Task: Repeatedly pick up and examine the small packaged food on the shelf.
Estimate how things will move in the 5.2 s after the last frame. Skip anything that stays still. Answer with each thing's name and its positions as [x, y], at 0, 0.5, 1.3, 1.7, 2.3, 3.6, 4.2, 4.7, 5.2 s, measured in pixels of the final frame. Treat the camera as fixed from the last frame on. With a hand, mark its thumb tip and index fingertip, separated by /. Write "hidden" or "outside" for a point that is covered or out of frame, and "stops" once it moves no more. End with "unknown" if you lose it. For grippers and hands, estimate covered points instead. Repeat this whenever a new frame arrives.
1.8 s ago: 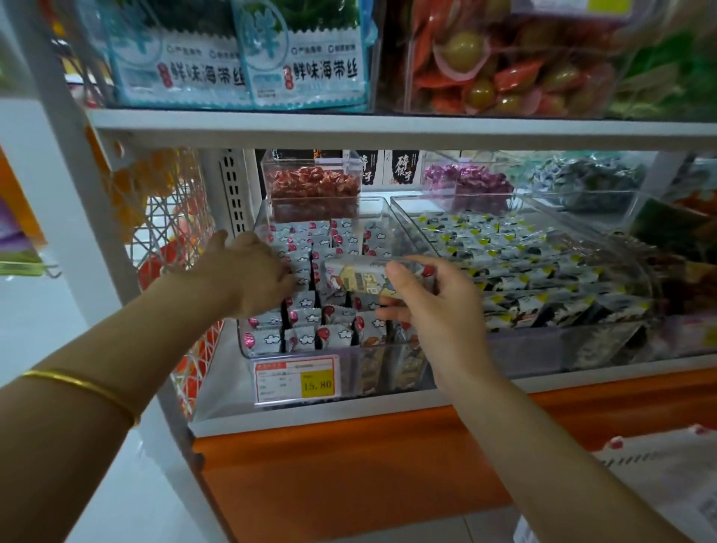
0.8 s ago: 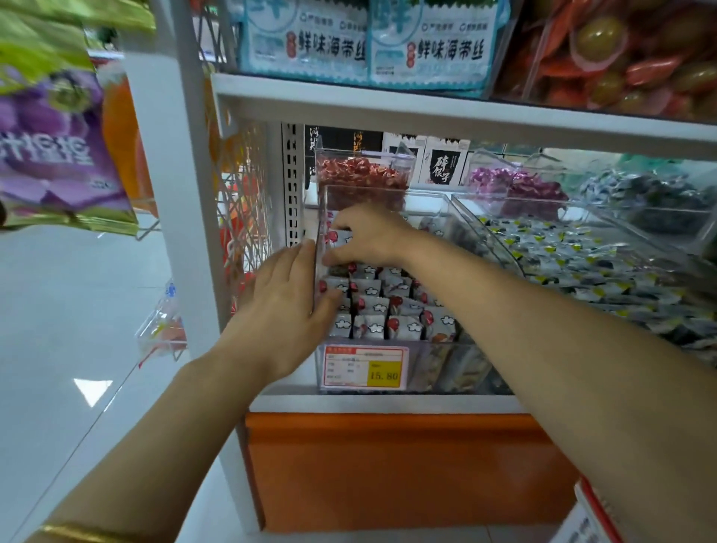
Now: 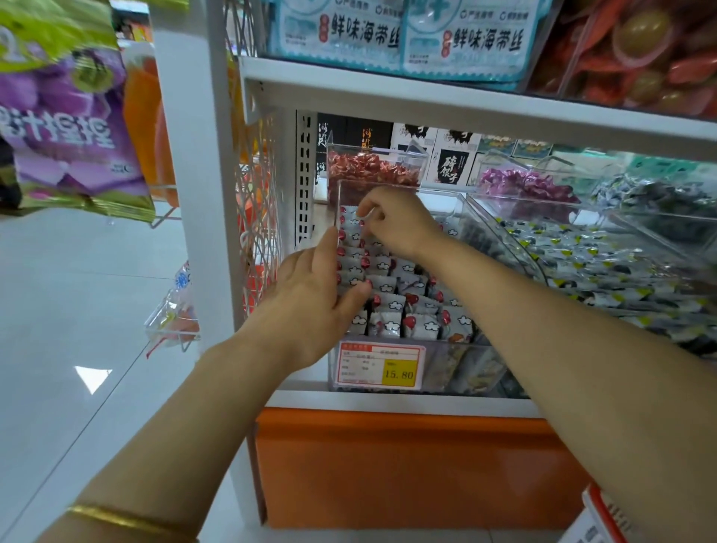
small cartoon-printed snack packet: [354, 217] [356, 216] [460, 295] [445, 288] [453, 307] [458, 338] [447, 307] [493, 251] [451, 217]
left hand: [368, 280]/[336, 219] [357, 261]/[329, 209] [393, 284]/[408, 285] [376, 280]/[399, 303] [414, 300]/[423, 264] [450, 344]/[449, 314] [404, 289]/[405, 279] [425, 243]/[388, 230] [403, 261]/[384, 249]
right hand: [370, 218]/[356, 215] [361, 187]/[358, 191] [518, 276]/[517, 287] [518, 292]/[502, 285] [490, 292]/[490, 284] [475, 306]/[474, 325] [462, 309]/[456, 272] [492, 245]/[511, 224] [458, 211]/[475, 190]

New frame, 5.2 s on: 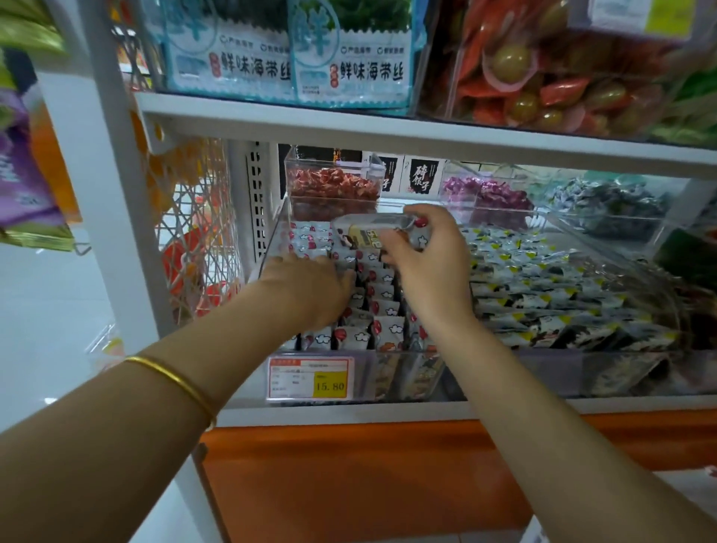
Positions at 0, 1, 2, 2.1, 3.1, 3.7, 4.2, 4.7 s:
small cartoon-printed snack packet: hidden [297, 233] [376, 299] [380, 312] [367, 323] [382, 350] [361, 355] [366, 331]
left hand: [341, 274]/[327, 263] [283, 281]/[264, 234] [321, 294]/[323, 280] [319, 299]/[335, 317] [322, 306]/[324, 312] [352, 332]/[358, 331] [333, 321]/[332, 351] [326, 314]/[347, 315]
right hand: [381, 225]/[399, 204] [300, 223]/[292, 231] [432, 278]/[423, 288] [436, 290]/[430, 304] [403, 322]/[398, 304] [407, 312]/[403, 333] [393, 315]/[383, 337] [418, 296]/[394, 313]

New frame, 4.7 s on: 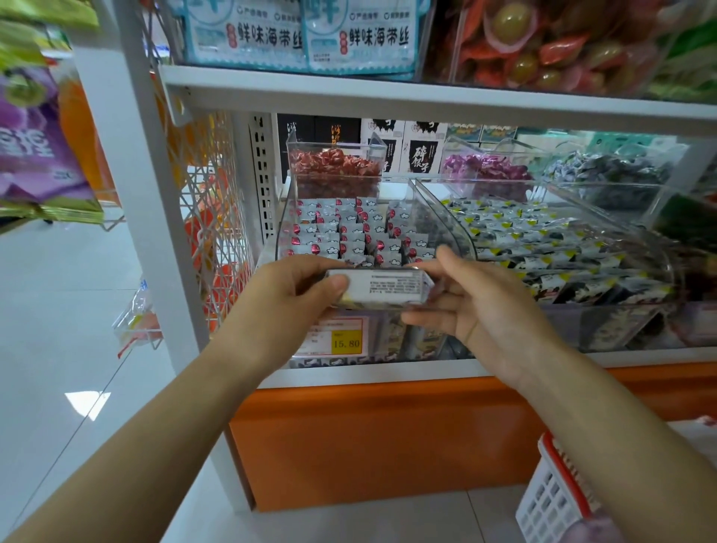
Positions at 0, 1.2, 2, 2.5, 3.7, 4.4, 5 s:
small cartoon-printed snack packet: hidden [306, 211] [319, 175] [394, 263] [387, 290] [375, 308] [366, 275]
left hand: [342, 273]/[361, 273] [322, 255]/[280, 196] [322, 250]/[287, 196] [340, 265]/[346, 254] [345, 279]/[353, 253] [346, 276]/[338, 307] [331, 256]/[345, 253]
right hand: [427, 253]/[404, 270] [305, 220]/[300, 222] [338, 148]/[336, 150] [443, 238]/[433, 248] [415, 268]/[407, 274] [402, 272]/[397, 295] [397, 283]/[392, 240]

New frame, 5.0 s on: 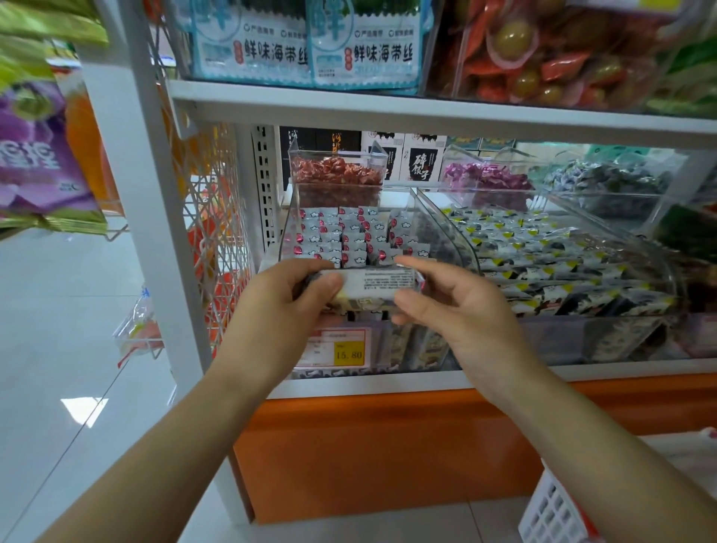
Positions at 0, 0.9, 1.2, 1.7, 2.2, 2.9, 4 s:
small cartoon-printed snack packet: [370, 288] [391, 192] [351, 193] hidden hidden hidden hidden
small cartoon-printed snack packet: hidden hidden hidden hidden hidden [328, 179] [384, 270]
left hand: [334, 268]/[349, 265] [365, 222]/[331, 226] [358, 231]/[361, 231] [320, 240]/[294, 200] [317, 242]/[294, 201] [319, 241]/[298, 203] [319, 259]/[332, 272]
right hand: [401, 296]/[395, 252] [403, 175]/[411, 182] [356, 175]/[370, 176] [296, 213]/[306, 214] [309, 204]/[307, 206] [359, 155]/[356, 159] [444, 266]/[437, 275]

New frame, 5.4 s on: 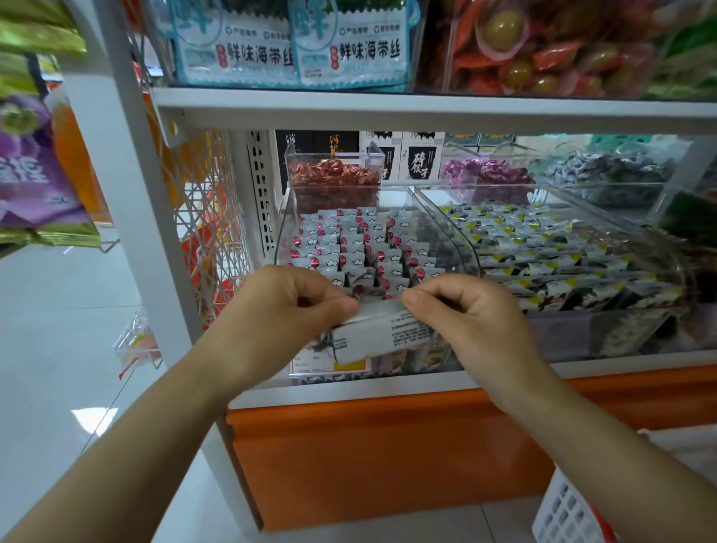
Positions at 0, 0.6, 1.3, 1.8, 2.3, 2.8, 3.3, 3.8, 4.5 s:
small cartoon-printed snack packet: [379, 330] [391, 322] [402, 262] [406, 186] [364, 180] [311, 195] hidden hidden hidden
small cartoon-printed snack packet: hidden hidden hidden hidden hidden hidden hidden [332, 307] [382, 255]
left hand: [359, 297]/[361, 319] [367, 313]/[376, 296] [339, 245]/[345, 237] [358, 211]/[337, 228] [359, 220]/[345, 229] [335, 255]/[329, 225] [328, 246]/[307, 225] [302, 292]/[301, 246] [343, 279]/[337, 243]
right hand: [400, 291]/[393, 309] [414, 298]/[415, 317] [421, 257]/[418, 243] [407, 171]/[421, 178] [359, 168]/[377, 169] [308, 197]/[311, 182] [332, 193]/[319, 194] [324, 290]/[316, 291] [435, 223]/[425, 229]

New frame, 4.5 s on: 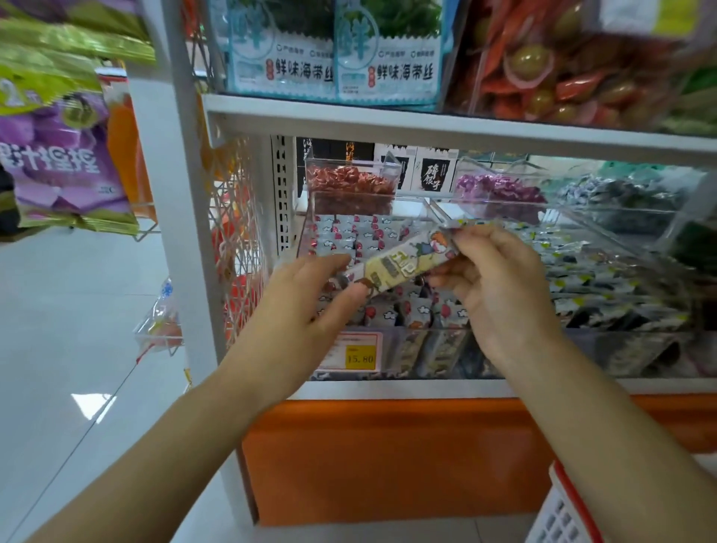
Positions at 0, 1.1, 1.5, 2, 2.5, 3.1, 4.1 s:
small cartoon-printed snack packet: [401, 261] [410, 292] [417, 305] [405, 317] [409, 308] [388, 277] [356, 304]
left hand: [365, 280]/[359, 247] [368, 291]/[376, 274] [383, 307]/[391, 269] [377, 298]/[376, 315] [387, 304]/[393, 274] [347, 268]/[367, 270] [346, 331]/[328, 263]
right hand: [453, 235]/[444, 239] [450, 276]/[457, 286] [440, 282]/[442, 296] [426, 284]/[426, 300] [438, 278]/[429, 297] [428, 289]/[419, 250] [336, 290]/[355, 268]

